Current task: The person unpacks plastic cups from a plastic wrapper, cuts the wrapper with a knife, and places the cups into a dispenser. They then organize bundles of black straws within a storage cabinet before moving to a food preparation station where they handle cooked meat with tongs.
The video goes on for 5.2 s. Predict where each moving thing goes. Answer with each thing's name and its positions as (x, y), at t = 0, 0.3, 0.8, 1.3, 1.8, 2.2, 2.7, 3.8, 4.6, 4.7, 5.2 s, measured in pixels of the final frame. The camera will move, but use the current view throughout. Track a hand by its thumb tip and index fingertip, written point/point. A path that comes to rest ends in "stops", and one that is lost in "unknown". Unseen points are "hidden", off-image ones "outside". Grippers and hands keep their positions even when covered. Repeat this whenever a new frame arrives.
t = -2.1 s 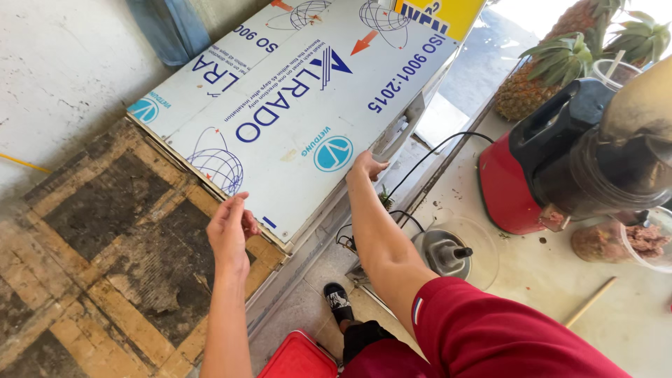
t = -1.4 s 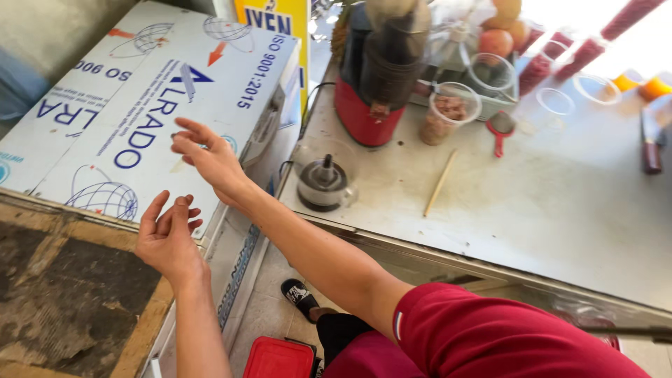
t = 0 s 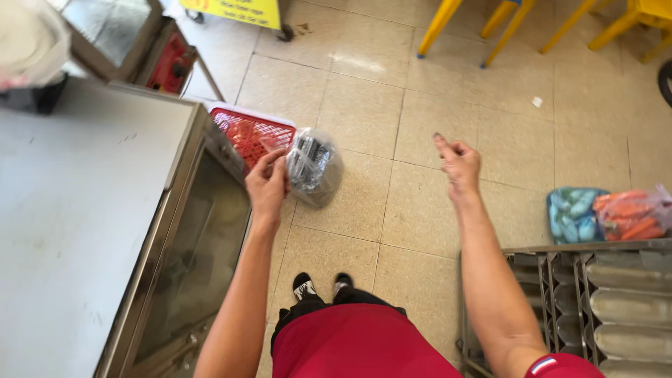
clear plastic bag of straw packs: (313, 168) (313, 168) (313, 151) (310, 150) (307, 177) (293, 306) outside outside outside outside outside
left hand: (284, 160)/(287, 152) (358, 152)/(355, 145) (319, 161)/(311, 165) (314, 159)/(309, 162) (270, 183)/(273, 172) outside/(249, 337) outside outside outside outside outside
right hand: (436, 138)/(443, 153) (470, 132)/(475, 141) (382, 109)/(378, 110) (355, 130)/(351, 131) (319, 180)/(297, 172) (312, 272)/(262, 266) outside outside outside outside outside

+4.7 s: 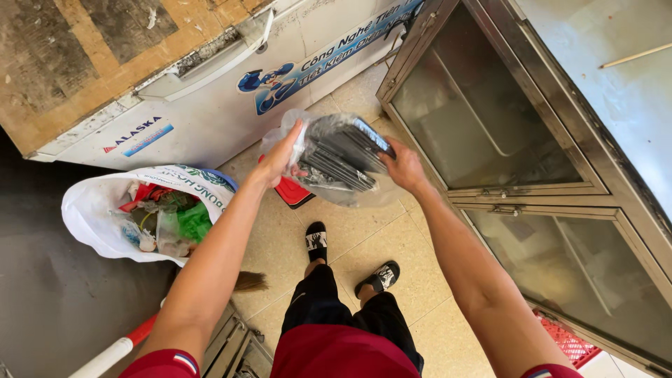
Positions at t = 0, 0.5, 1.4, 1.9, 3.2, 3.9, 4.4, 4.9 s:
clear plastic bag of straw packs: (334, 160) (314, 153) (415, 215) (392, 251) (397, 229) (410, 193) (393, 186) (381, 191)
steel-framed glass cabinet door: (483, 110) (483, 110) (469, 117) (471, 125) (333, 96) stops
left hand: (298, 122)/(308, 137) (304, 116)/(320, 115) (385, 192)/(390, 190) (396, 256)/(395, 253) (419, 236)/(418, 219) (435, 177)/(427, 170) (408, 160)/(413, 150) (387, 141)/(392, 134)
right hand: (379, 154)/(383, 137) (357, 156)/(367, 134) (494, 201)/(498, 198) (483, 194)/(483, 193) (432, 219)/(429, 222) (427, 196)/(439, 191) (406, 181)/(420, 169) (417, 175)/(435, 167)

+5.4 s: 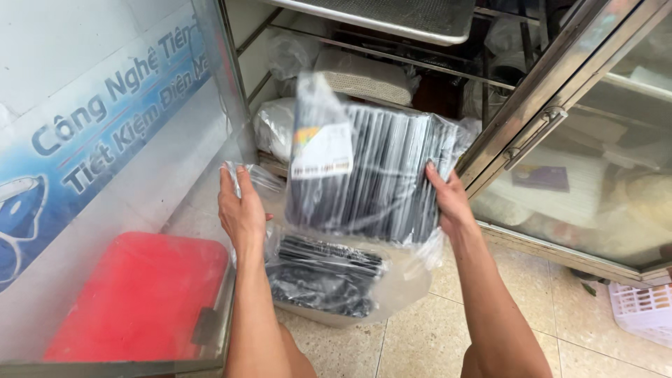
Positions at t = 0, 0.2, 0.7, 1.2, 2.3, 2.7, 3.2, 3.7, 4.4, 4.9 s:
clear plastic bag of straw packs: (323, 273) (326, 264) (327, 259) (332, 256) (349, 232) stops
labelled pack of black straws: (365, 170) (352, 151) (355, 159) (358, 147) (350, 143) stops
steel-framed glass cabinet door: (583, 158) (583, 158) (583, 158) (583, 158) (583, 158) (651, 151) outside outside outside outside
left hand: (243, 170)/(221, 166) (275, 172)/(241, 161) (313, 202)/(292, 174) (302, 226)/(306, 222) (359, 183)/(343, 151) (358, 180)/(346, 151) (373, 164)/(371, 148) (474, 176)/(478, 127) (488, 170)/(485, 130) (526, 159)/(525, 129)
right hand: (429, 166)/(426, 159) (415, 152)/(409, 149) (360, 191)/(373, 161) (376, 156)/(392, 143) (432, 185)/(438, 185) (520, 137)/(539, 141) (558, 255)/(565, 254) outside (568, 181)/(570, 175) (573, 70)/(583, 58)

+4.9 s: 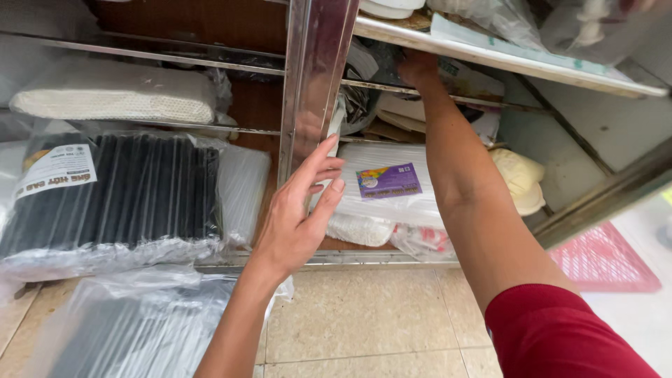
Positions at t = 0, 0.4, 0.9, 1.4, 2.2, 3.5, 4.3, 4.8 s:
plastic-wrapped stack of clear cups: hidden hidden (508, 111) (403, 234) (410, 234) (549, 27) hidden hidden
left hand: (341, 184)/(331, 137) (338, 182)/(335, 142) (345, 191)/(341, 152) (384, 300)/(347, 187) (428, 313)/(382, 190) (228, 189)/(229, 158) (139, 139)/(111, 96) (165, 138)/(142, 107)
right hand: (395, 56)/(401, 42) (402, 61)/(415, 46) (531, 140)/(524, 144) (477, 191)/(463, 190) (412, 247)/(428, 179) (391, 171)/(404, 133) (228, 78)/(234, 70) (238, 65)/(243, 62)

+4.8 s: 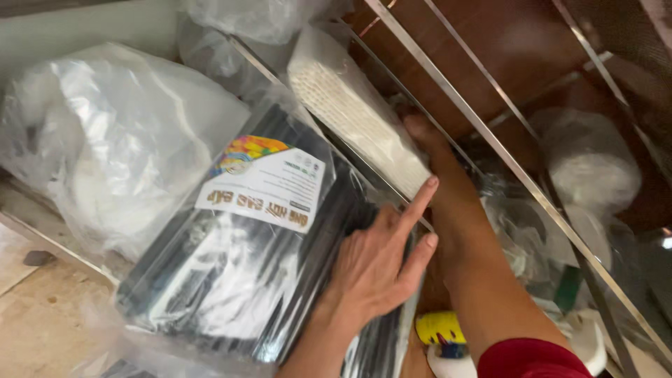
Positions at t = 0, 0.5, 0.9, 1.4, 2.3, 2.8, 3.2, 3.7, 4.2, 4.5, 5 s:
plastic-wrapped stack of clear cups: hidden hidden (457, 141) (501, 226) hidden hidden hidden hidden hidden hidden hidden
left hand: (429, 238)/(420, 175) (428, 232)/(412, 170) (429, 241)/(417, 180) (445, 304)/(415, 227) unknown
right hand: (406, 126)/(407, 124) (410, 132)/(411, 132) (471, 154)/(470, 152) (482, 279)/(507, 249) unknown

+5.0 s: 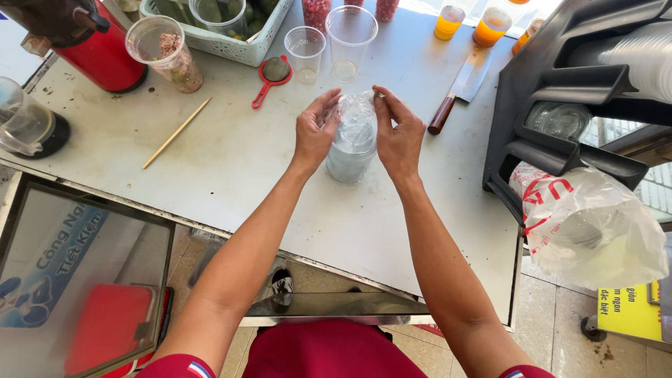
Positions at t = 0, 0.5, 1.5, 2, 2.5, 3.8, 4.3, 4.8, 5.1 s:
plastic-wrapped stack of clear cups: (353, 139) (352, 120) (335, 132) (363, 125) (359, 115) (305, 114) (310, 113) (311, 116) (294, 120)
wooden-handled knife: (462, 86) (462, 86) (452, 102) (331, 120) (331, 137) (273, 139) (284, 162) (273, 146) (337, 100)
left hand: (338, 109)/(339, 90) (365, 121)/(350, 62) (284, 136)/(250, 111) (325, 153)/(317, 138) (306, 152)/(306, 143) (271, 141)/(275, 137) (275, 122)/(288, 120) (271, 101)/(278, 102) (230, 137)/(220, 147)
right hand: (377, 99)/(377, 88) (373, 82)/(371, 89) (432, 140)/(450, 132) (335, 178)/(342, 172) (352, 185)/(361, 176) (288, 182)/(298, 183) (294, 197)/(301, 207) (280, 171)/(284, 180) (345, 163)/(343, 163)

